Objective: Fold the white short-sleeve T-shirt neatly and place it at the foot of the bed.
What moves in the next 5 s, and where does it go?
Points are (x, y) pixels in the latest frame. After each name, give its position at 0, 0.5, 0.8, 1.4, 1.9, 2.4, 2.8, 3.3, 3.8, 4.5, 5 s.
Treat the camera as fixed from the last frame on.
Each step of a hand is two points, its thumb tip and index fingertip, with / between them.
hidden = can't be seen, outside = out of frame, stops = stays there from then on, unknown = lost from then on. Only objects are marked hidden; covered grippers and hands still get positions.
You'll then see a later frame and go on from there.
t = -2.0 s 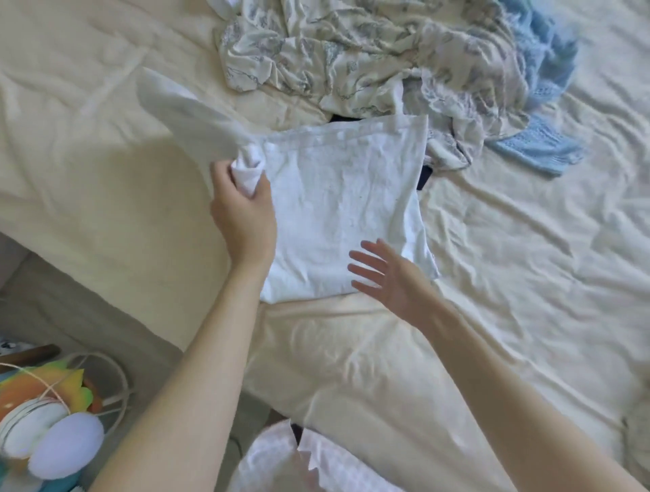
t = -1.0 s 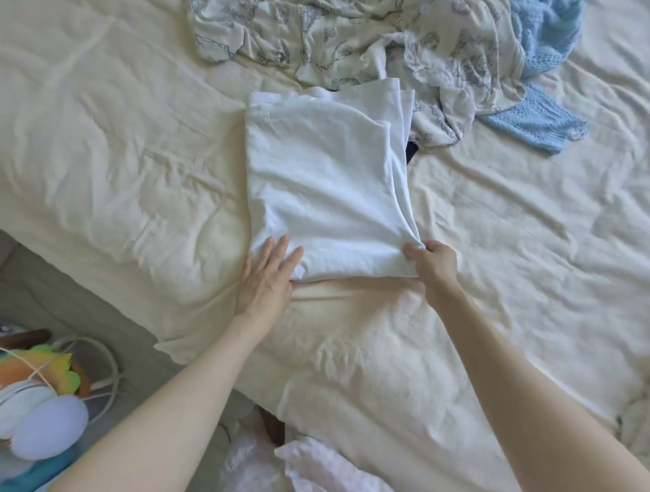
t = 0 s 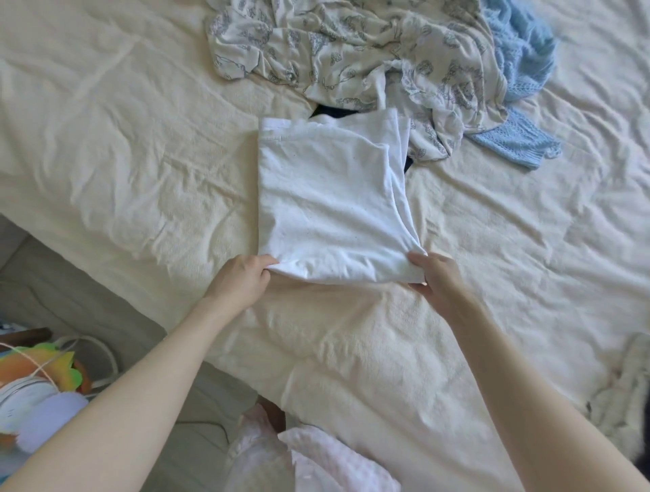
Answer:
white short-sleeve T-shirt: (337, 200) (339, 309) (338, 275) (335, 261) (329, 265) (333, 264) (331, 269) (333, 378) outside outside outside
left hand: (259, 269)/(275, 258) (266, 387)/(274, 397) (251, 280)/(253, 277) (311, 259)/(314, 233) (292, 252)/(288, 226) (259, 245)/(260, 259) (259, 254)/(258, 245) (242, 341)/(242, 329) (493, 484)/(517, 471) outside outside
right hand: (407, 257)/(406, 258) (435, 372)/(445, 377) (441, 281)/(440, 295) (350, 247)/(350, 227) (360, 250)/(360, 227) (405, 246)/(398, 254) (407, 256)/(398, 256) (439, 406)/(430, 393) outside outside outside

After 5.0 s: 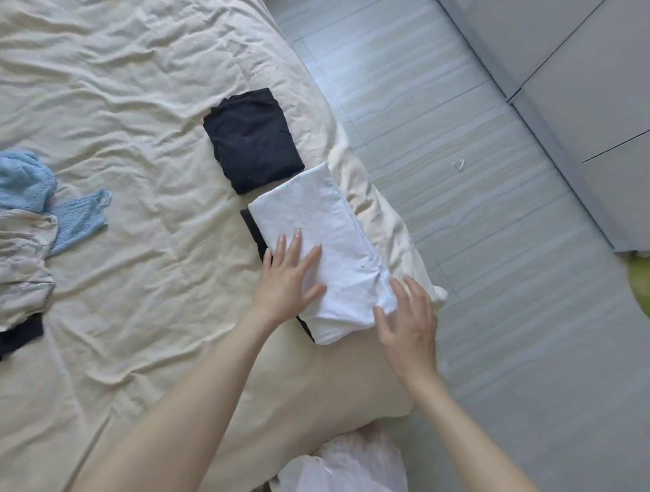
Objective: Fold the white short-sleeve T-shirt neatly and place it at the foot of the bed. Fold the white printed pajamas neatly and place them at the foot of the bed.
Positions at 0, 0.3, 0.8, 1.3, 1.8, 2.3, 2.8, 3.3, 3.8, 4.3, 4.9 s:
white short-sleeve T-shirt: (323, 249) (316, 244) (339, 242) (339, 242) hidden hidden hidden hidden hidden hidden hidden
white printed pajama top: (22, 264) (22, 264) (22, 264) (22, 264) (22, 264) (0, 266) outside outside outside outside outside
left hand: (323, 281)/(316, 240) (315, 278)/(307, 240) (40, 471)/outside outside outside (43, 405)/(9, 382) outside outside unknown
right hand: (376, 305)/(392, 279) (354, 297)/(350, 269) (164, 391)/(148, 332) outside outside outside outside outside unknown

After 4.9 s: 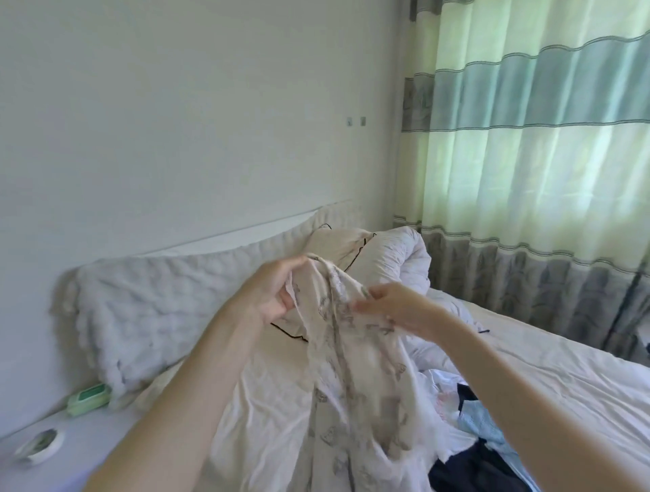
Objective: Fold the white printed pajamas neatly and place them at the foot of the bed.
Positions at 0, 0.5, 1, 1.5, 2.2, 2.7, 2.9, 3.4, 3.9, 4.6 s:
white printed pajama top: (361, 385) (322, 400) (330, 450) (345, 480) (347, 483) (331, 431) (322, 433) (323, 438) (325, 442) (315, 490)
left hand: (310, 261)/(326, 266) (262, 282)/(274, 286) (246, 341)/(260, 352) (250, 393)/(252, 379) (278, 432)/(282, 404) (249, 307)/(254, 312) (269, 319)/(267, 322) (256, 305)/(262, 309) (260, 308)/(262, 322) (236, 349)/(246, 374)
right hand: (346, 308)/(358, 317) (380, 335)/(402, 350) (387, 332)/(370, 350) (411, 355)/(409, 369) (396, 411)/(378, 374) (399, 304)/(383, 304) (395, 317)/(390, 321) (387, 308)/(376, 312) (398, 311)/(397, 315) (398, 343)/(384, 346)

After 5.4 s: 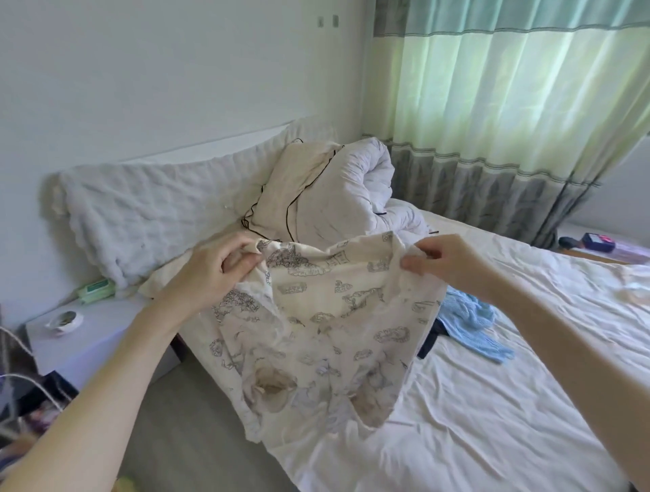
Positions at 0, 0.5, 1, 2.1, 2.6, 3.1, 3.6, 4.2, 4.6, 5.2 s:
white printed pajama top: (325, 340) (417, 465) (377, 377) (338, 358) (333, 353) (324, 347) (319, 351) stops
left hand: (261, 259)/(261, 257) (300, 271)/(301, 275) (326, 271)/(314, 273) (325, 301)/(322, 300) (272, 331)/(270, 333) (256, 306)/(259, 310) (248, 341)/(246, 340) (242, 337)/(244, 337) (243, 328)/(239, 330) (219, 342)/(214, 340)
right hand: (401, 264)/(413, 273) (529, 291)/(587, 307) (433, 291)/(472, 299) (371, 311)/(380, 317) (309, 330)/(311, 325) (304, 341)/(308, 331) (303, 340)/(308, 329) (304, 342)/(307, 329) (305, 342)/(307, 329) (295, 333)/(298, 322)

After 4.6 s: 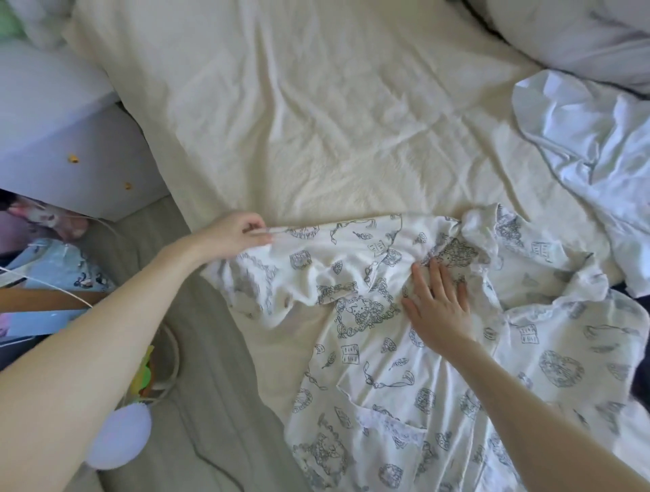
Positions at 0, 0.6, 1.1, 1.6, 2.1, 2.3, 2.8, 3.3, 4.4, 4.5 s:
white printed pajama top: (452, 370) (450, 368) (447, 368) (461, 371) (452, 387) (455, 403) (474, 441) (517, 469) (509, 451) (529, 476)
left hand: (276, 237)/(267, 239) (222, 248)/(210, 243) (165, 196)/(164, 172) (252, 254)/(242, 244) (330, 430)/(302, 412) (295, 457)/(281, 474) outside outside outside outside
right hand: (406, 294)/(419, 260) (394, 281)/(406, 249) (341, 216)/(348, 186) (370, 248)/(373, 216) outside/(528, 479) outside outside outside outside outside

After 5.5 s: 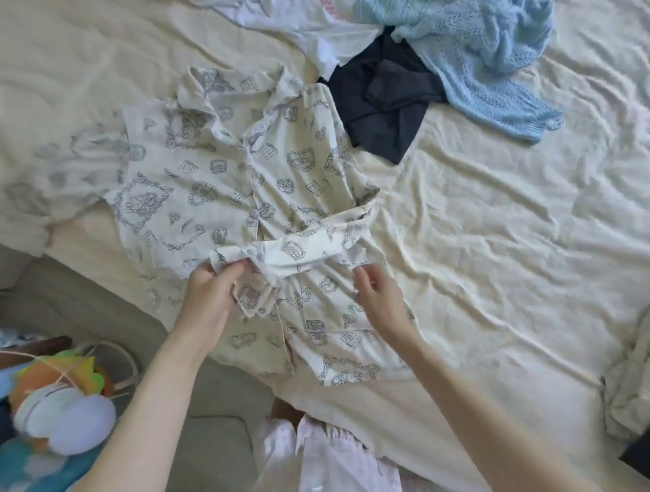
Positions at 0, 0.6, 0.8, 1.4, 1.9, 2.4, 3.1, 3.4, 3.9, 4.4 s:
white printed pajama top: (259, 228) (251, 230) (251, 223) (259, 217) (266, 211) (269, 213) (243, 212) (237, 215) (239, 226) (238, 222)
left hand: (248, 263)/(263, 255) (279, 218)/(276, 197) (319, 182)/(314, 173) (310, 122)/(299, 129) (331, 110)/(326, 115) (298, 132)/(297, 124) (205, 253)/(204, 255) (196, 263)/(199, 268) (176, 269)/(188, 275) (169, 277)/(177, 287)
right hand: (355, 267)/(349, 276) (333, 220)/(326, 222) (346, 220)/(337, 220) (338, 186)/(325, 192) (366, 177)/(360, 181) (370, 189)/(374, 190) (262, 255)/(254, 260) (260, 270)/(251, 279) (242, 283)/(247, 288) (250, 283)/(247, 292)

